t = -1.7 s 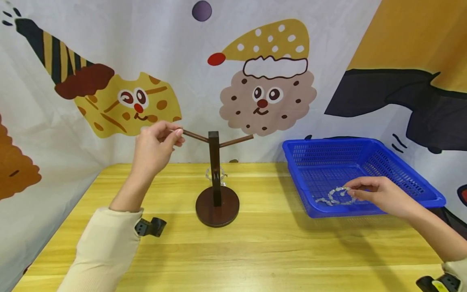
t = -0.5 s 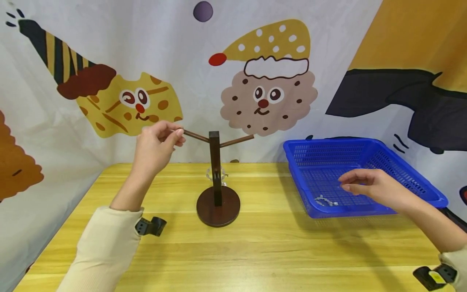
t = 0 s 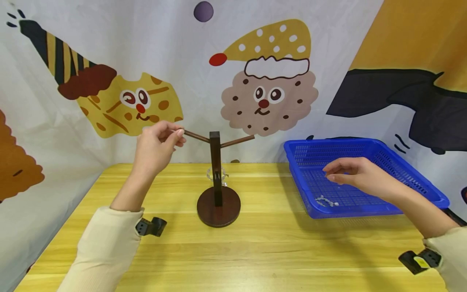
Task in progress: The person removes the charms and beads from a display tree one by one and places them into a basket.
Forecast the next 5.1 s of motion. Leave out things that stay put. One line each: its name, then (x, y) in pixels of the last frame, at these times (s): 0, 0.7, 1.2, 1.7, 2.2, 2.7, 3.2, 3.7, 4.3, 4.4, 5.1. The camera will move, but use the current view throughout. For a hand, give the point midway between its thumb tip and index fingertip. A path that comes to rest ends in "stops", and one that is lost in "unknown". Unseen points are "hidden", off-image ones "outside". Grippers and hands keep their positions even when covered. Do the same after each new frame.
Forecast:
left hand: (185, 131) (184, 131) (184, 131) (185, 131) (200, 158) (221, 180) (222, 182) (213, 180) (203, 172) (202, 170) (196, 159)
right hand: (328, 175) (287, 165) (265, 148) (255, 143) (255, 143) (256, 143) (257, 143) (261, 148) (258, 159) (256, 160) (234, 171)

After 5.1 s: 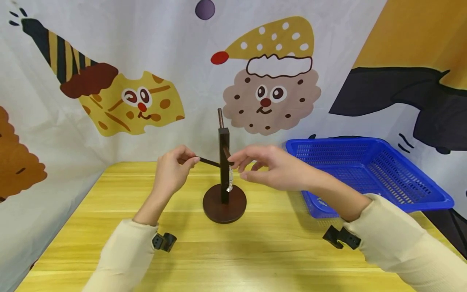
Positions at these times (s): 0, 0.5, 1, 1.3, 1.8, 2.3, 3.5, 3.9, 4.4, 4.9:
clear bead bracelet with charm: (231, 179) (231, 179) (231, 179) (231, 179) (231, 179) (231, 179) (228, 183) (232, 183) (235, 180) (243, 177)
right hand: (235, 170) (227, 173) (234, 174) (239, 181) (239, 187) (234, 187) (230, 190) (234, 190) (241, 190) (249, 185)

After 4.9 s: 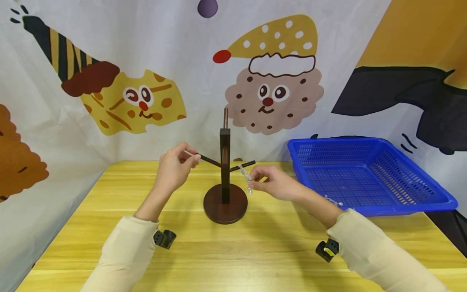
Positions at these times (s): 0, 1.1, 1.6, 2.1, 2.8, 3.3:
clear bead bracelet with charm: (247, 178) (264, 175) (278, 173) (303, 171) (338, 179) (350, 190)
right hand: (251, 185) (271, 177) (283, 172) (309, 169) (346, 175) (358, 186)

